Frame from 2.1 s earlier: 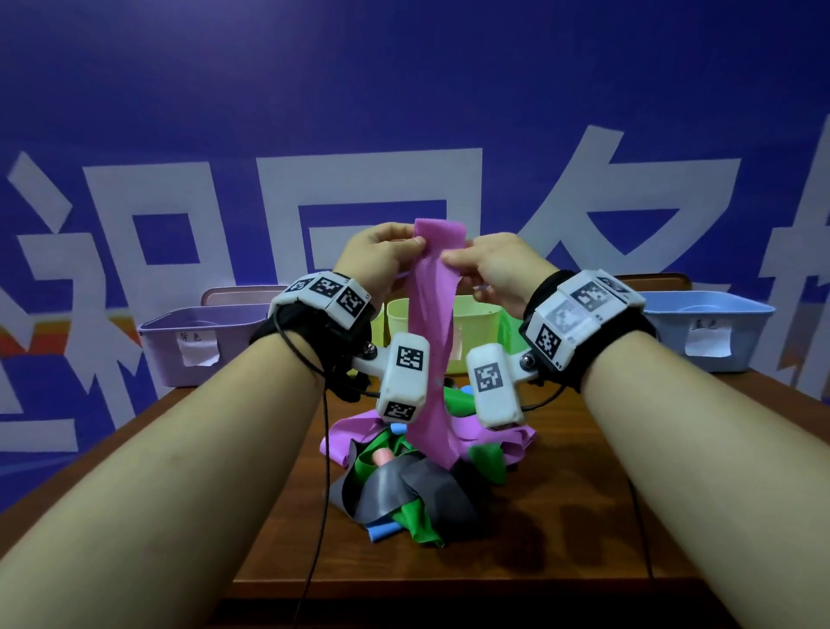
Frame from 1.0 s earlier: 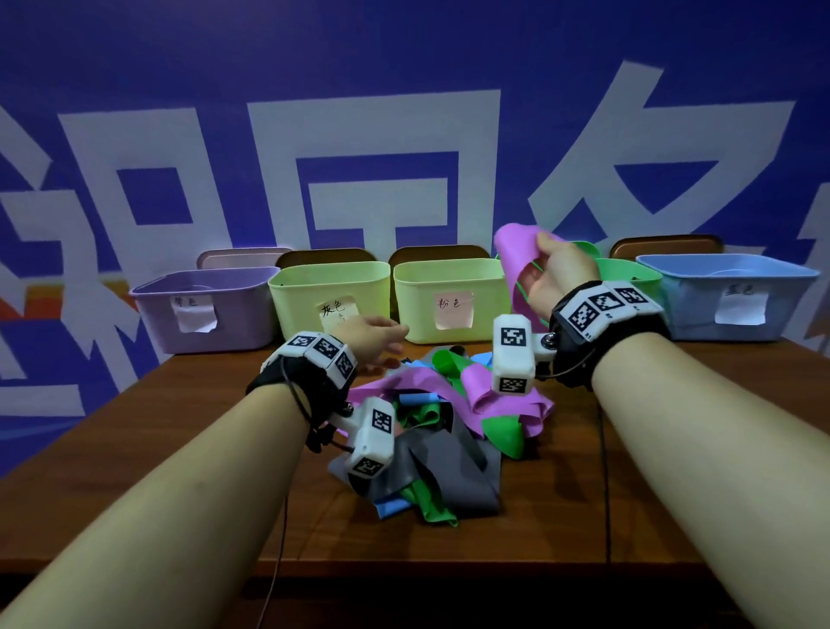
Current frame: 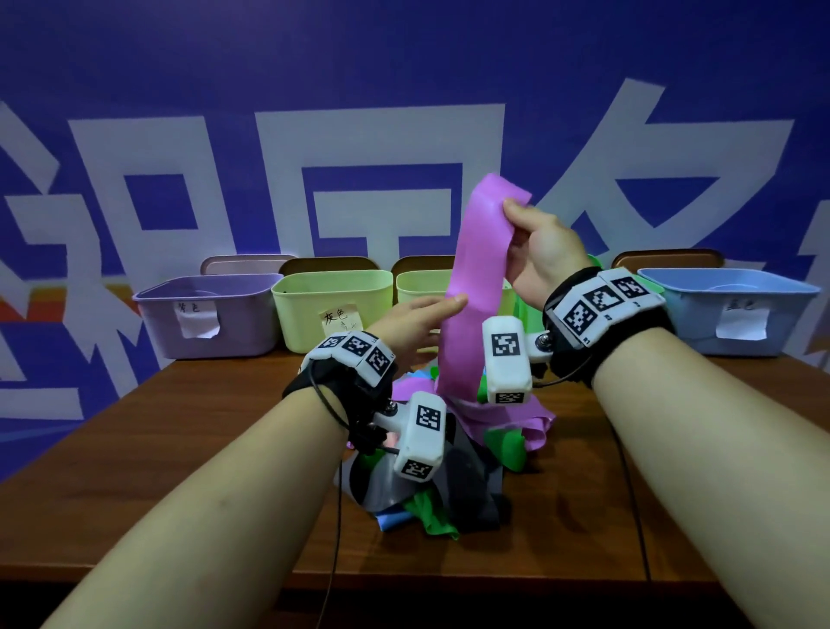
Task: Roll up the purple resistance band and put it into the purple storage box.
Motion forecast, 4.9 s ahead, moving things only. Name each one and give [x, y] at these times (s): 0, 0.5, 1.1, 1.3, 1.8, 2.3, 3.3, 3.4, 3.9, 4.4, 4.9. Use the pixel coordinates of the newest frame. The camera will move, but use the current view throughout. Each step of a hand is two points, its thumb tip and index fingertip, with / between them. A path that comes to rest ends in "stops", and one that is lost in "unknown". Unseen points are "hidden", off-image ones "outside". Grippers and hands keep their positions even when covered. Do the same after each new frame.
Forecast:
purple resistance band: [475, 285] [509, 252] [476, 295] [488, 308] [486, 282] [493, 322] [469, 401] [468, 402] [471, 402] stops
left hand: [467, 298]/[469, 313] [460, 151]/[454, 155] [465, 161]/[481, 184] [475, 152]/[481, 168] [490, 84]/[497, 121] [493, 108]/[499, 138] [465, 285]/[462, 297] [462, 287]/[461, 299] [461, 298]/[463, 301] [461, 290]/[462, 292] [462, 296]/[465, 289]
right hand: [501, 206]/[488, 204] [491, 165]/[480, 150] [486, 164]/[481, 172] [485, 156]/[483, 169] [495, 87]/[503, 111] [507, 101]/[520, 123] [468, 285]/[466, 300] [463, 286]/[462, 301] [462, 296]/[466, 303] [463, 289]/[463, 299] [465, 295]/[461, 295]

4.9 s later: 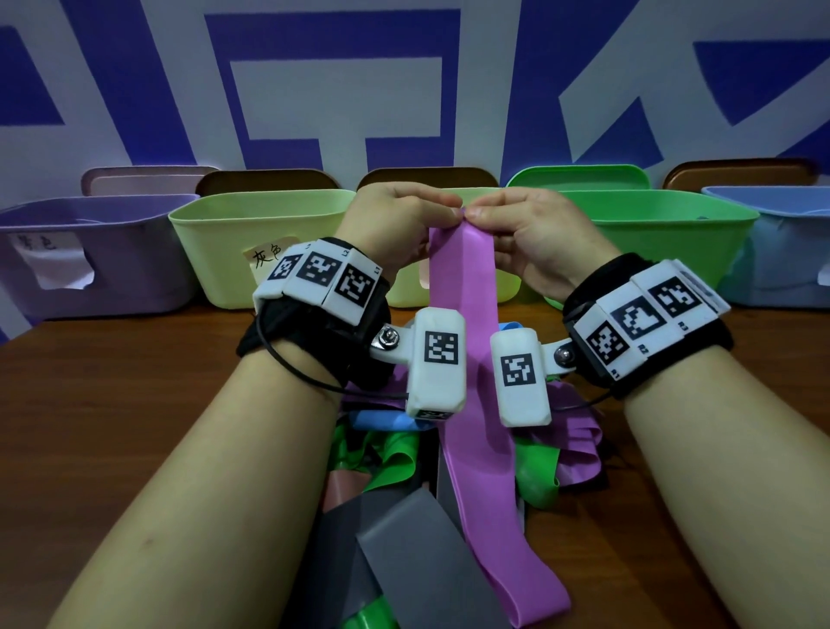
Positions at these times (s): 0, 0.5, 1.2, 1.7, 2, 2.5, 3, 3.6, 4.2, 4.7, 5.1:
purple resistance band: [477, 396] [479, 373] [477, 370] [478, 367] [476, 359] [477, 355] [479, 342] [478, 324] [474, 318] [476, 304] [476, 289]
left hand: [458, 218]/[463, 207] [462, 181]/[463, 190] [456, 200]/[460, 182] [460, 188]/[463, 197] [453, 203]/[456, 194] [460, 188]/[465, 199] [468, 180]/[467, 188] [461, 205]/[464, 187] [453, 199]/[461, 196] [462, 185]/[468, 201] [454, 208]/[461, 179]
right hand: [463, 217]/[457, 217] [472, 197]/[464, 186] [467, 196]/[458, 198] [467, 207]/[466, 188] [466, 182]/[458, 187] [467, 205]/[466, 190] [469, 192]/[464, 194] [469, 187]/[454, 201] [472, 184]/[466, 177] [470, 201]/[468, 189] [470, 191]/[460, 198]

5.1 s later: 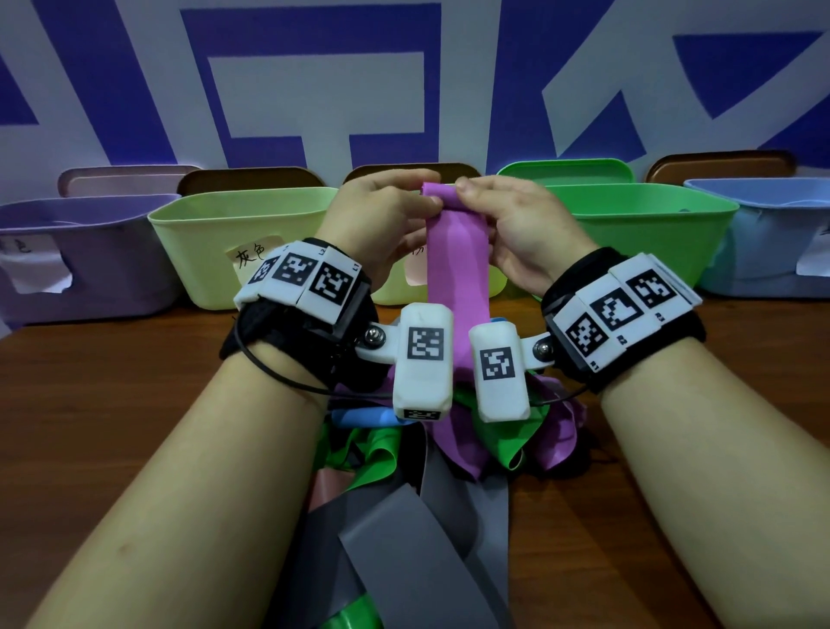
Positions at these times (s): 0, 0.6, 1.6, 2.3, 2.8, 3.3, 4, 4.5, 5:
purple resistance band: [459, 285] [462, 271] [465, 237] [464, 224] [453, 213] [456, 213] [453, 205] [454, 196] [451, 196]
left hand: [435, 204]/[441, 175] [437, 205]/[443, 174] [434, 175]/[440, 187] [442, 190]/[443, 177] [443, 203]/[448, 193] [446, 179]/[451, 192] [441, 195]/[443, 183] [442, 208]/[439, 190] [455, 220]/[440, 197]
right hand: [450, 186]/[441, 194] [456, 176]/[434, 193] [457, 191]/[450, 169] [462, 190]/[455, 182] [456, 198]/[464, 184] [457, 208]/[462, 177] [457, 197]/[456, 184] [453, 199]/[472, 182] [461, 205]/[468, 184]

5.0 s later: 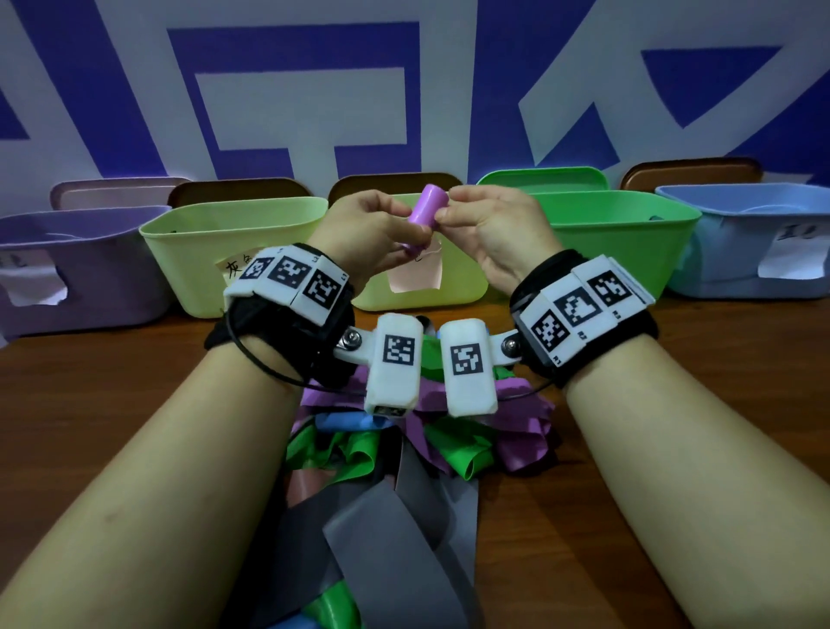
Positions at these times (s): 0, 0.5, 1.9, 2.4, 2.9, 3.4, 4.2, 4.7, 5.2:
purple resistance band: [425, 211] [396, 47] [320, 17] outside outside [9, 108] [43, 214] [47, 264] [50, 270]
left hand: [428, 234]/[414, 213] [397, 123]/[355, 64] [321, 22]/[313, 9] outside outside [12, 121]/outside [13, 197]/outside outside outside
right hand: [434, 220]/[442, 199] [410, 49]/[400, 44] [322, 19]/[322, 19] outside outside [20, 116]/[24, 100] [68, 210]/[45, 217] [58, 250]/[44, 265] [67, 262]/[46, 270]

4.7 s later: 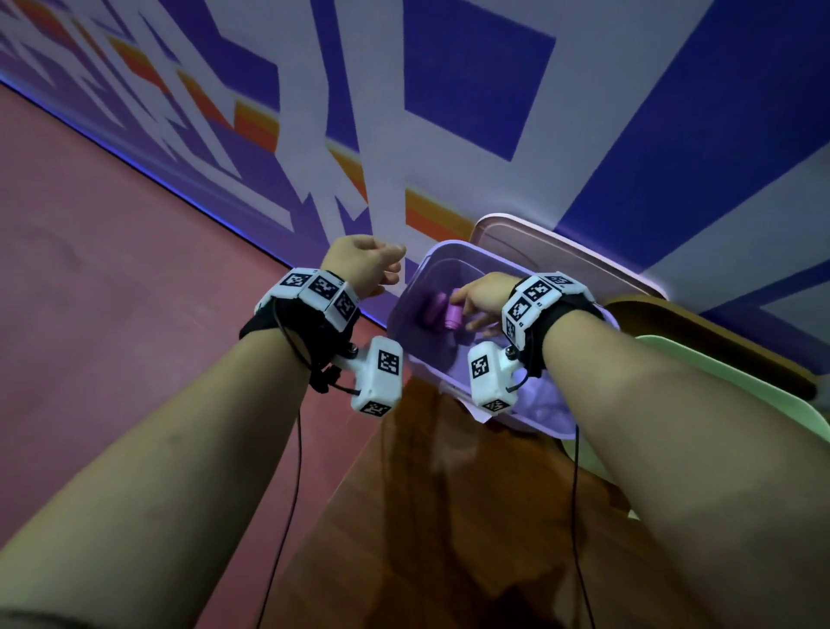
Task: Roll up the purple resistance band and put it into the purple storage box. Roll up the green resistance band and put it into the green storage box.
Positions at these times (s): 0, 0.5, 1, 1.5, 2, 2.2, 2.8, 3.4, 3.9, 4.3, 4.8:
left hand: [401, 245]/[396, 256] [404, 236]/[401, 245] [407, 238]/[403, 247] [448, 238]/[446, 250] [776, 352]/[770, 377] outside outside outside outside outside outside
right hand: [470, 309]/[446, 303] [470, 317]/[448, 316] [468, 319]/[450, 311] [504, 293]/[494, 293] outside/[822, 411] outside outside outside outside outside outside

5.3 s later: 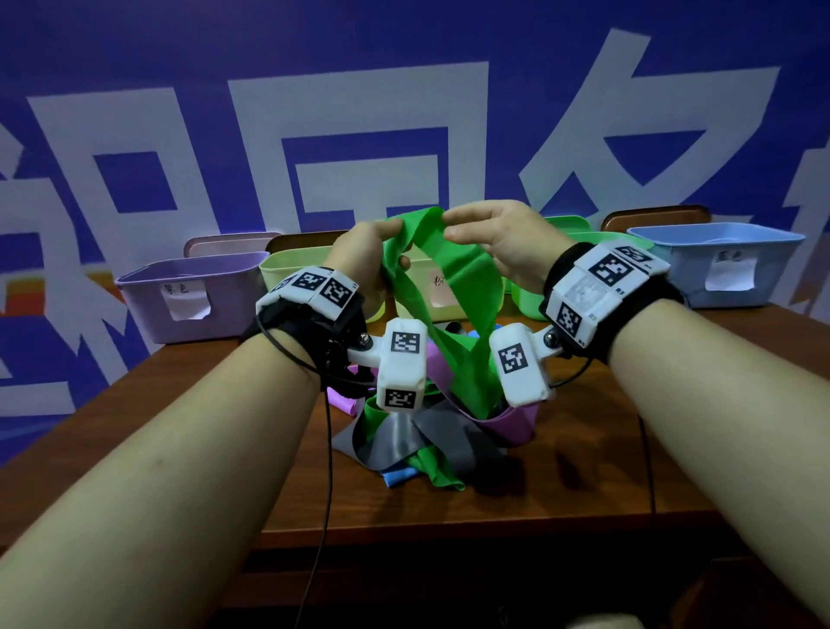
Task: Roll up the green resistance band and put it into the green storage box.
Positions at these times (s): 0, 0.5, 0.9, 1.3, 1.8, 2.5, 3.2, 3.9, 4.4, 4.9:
green resistance band: [467, 285] [442, 290] [447, 265] [469, 255] [467, 244] [459, 277] [473, 343] [458, 375] stops
left hand: [399, 227]/[414, 233] [385, 229]/[400, 233] [413, 246]/[410, 266] [418, 171]/[421, 180] [452, 97]/[466, 108] [451, 132]/[456, 139] [456, 169]/[462, 171] [439, 266]/[445, 263] [438, 248]/[440, 246] [435, 256]/[439, 248]
right hand: [443, 240]/[435, 222] [445, 290]/[436, 267] [466, 219]/[459, 215] [482, 152]/[472, 127] [493, 66]/[491, 59] [465, 137]/[465, 154] [461, 157]/[461, 172] [444, 266]/[444, 261] [440, 250]/[440, 249] [440, 257]/[436, 248]

